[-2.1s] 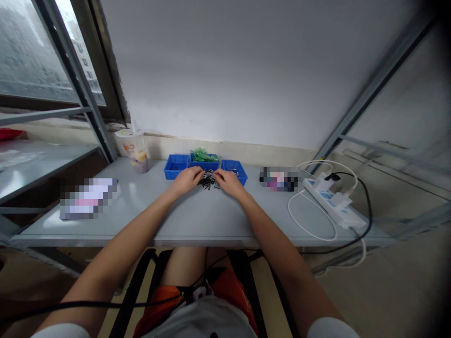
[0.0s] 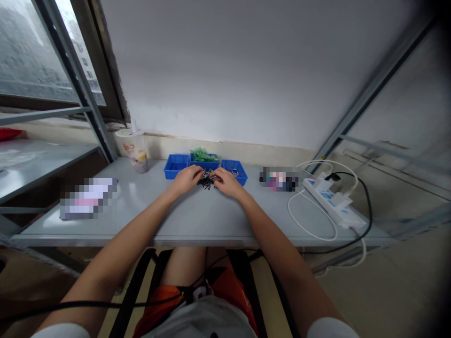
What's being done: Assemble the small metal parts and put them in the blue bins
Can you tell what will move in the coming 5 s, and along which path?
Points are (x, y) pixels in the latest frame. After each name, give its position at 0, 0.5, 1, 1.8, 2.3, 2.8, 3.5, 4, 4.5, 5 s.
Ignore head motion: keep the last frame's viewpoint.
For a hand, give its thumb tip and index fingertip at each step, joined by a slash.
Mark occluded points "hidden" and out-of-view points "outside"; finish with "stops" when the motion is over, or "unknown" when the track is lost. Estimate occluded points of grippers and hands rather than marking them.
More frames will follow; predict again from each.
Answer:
bunch of small silver screws: (212, 176) (212, 175) (213, 174) (231, 172) (234, 174) (234, 174) hidden hidden hidden hidden
left hand: (203, 173)/(204, 175) (203, 173)/(204, 175) (202, 173)/(203, 174) (203, 181)/(205, 177) (204, 187)/(206, 187) (200, 187)/(202, 188) (204, 182)/(205, 182) (207, 183)/(210, 183) (208, 183)/(208, 187) (206, 180)/(205, 183)
right hand: (216, 180)/(209, 178) (216, 177)/(210, 177) (220, 175)/(211, 177) (228, 171)/(228, 169) (214, 179)/(210, 178) (211, 185)/(207, 183) (211, 183)/(208, 185) (211, 181)/(210, 184) (210, 185)/(210, 186) (213, 180)/(211, 179)

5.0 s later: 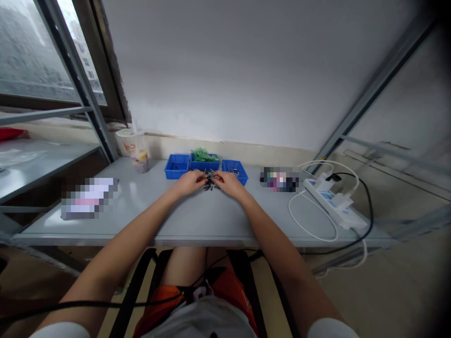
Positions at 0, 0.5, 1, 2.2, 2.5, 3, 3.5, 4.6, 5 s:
bunch of small black screws: (203, 178) (203, 179) (205, 179) (206, 180) (206, 180) (206, 181) (204, 178) (206, 182) (196, 171)
left hand: (207, 181)/(205, 183) (206, 180)/(207, 181) (206, 178)/(207, 179) (208, 183)/(209, 183) (208, 182)/(209, 182) (206, 184)/(206, 186) (208, 180)/(209, 180) (207, 184)/(208, 186) (199, 171)/(199, 172)

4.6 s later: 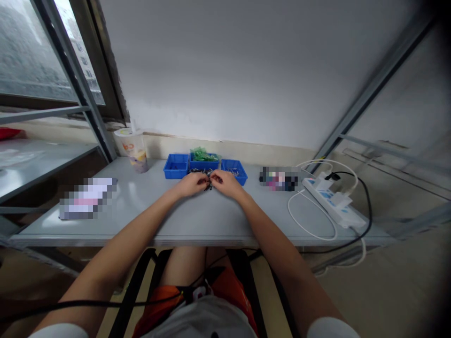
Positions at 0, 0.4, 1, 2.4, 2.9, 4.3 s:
bunch of small black screws: (206, 181) (195, 171) hidden hidden hidden hidden
left hand: (206, 184)/(208, 185) (199, 171)/(199, 171) (172, 165)/(168, 165) (208, 186)/(208, 186) (206, 185)/(208, 187) (205, 181)/(207, 182)

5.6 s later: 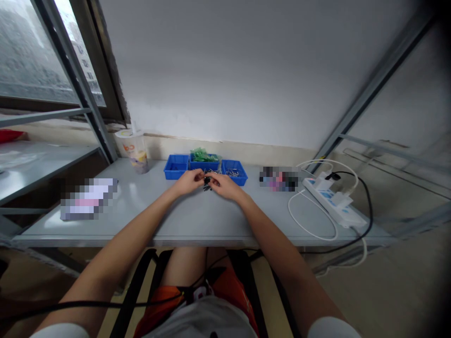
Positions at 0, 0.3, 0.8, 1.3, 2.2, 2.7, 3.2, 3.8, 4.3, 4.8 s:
right hand: (211, 184)/(203, 178) (210, 185)/(201, 180) (211, 185)/(202, 181) (211, 184)/(205, 182) (212, 187)/(202, 183) (209, 192)/(202, 191) (212, 184)/(206, 182) (210, 183)/(208, 182) (212, 183)/(210, 183) (213, 182)/(211, 179)

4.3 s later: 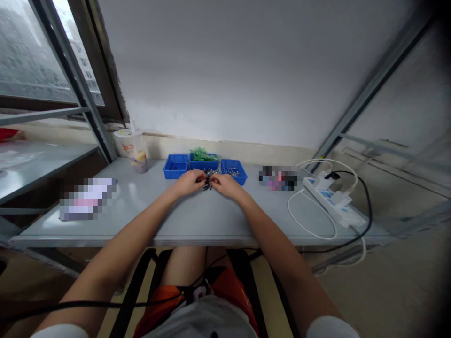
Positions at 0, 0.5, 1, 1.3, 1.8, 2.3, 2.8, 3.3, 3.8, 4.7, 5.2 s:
left hand: (204, 182)/(205, 182) (199, 175)/(199, 174) (168, 165)/(167, 166) (169, 165)/(167, 166) (192, 170)/(193, 170) (201, 179)/(204, 178) (202, 181)/(204, 182) (202, 179)/(202, 182) (201, 179)/(201, 181) (208, 178)/(210, 177) (208, 184)/(207, 185)

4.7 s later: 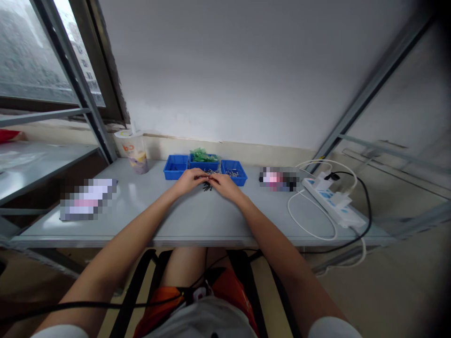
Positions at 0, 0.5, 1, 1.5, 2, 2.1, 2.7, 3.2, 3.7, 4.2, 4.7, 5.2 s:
right hand: (208, 180)/(207, 184) (207, 181)/(205, 181) (211, 179)/(210, 181) (213, 179)/(211, 180) (213, 181)/(212, 182) (213, 181)/(212, 183) (213, 182)/(211, 183) (214, 179)/(212, 181) stops

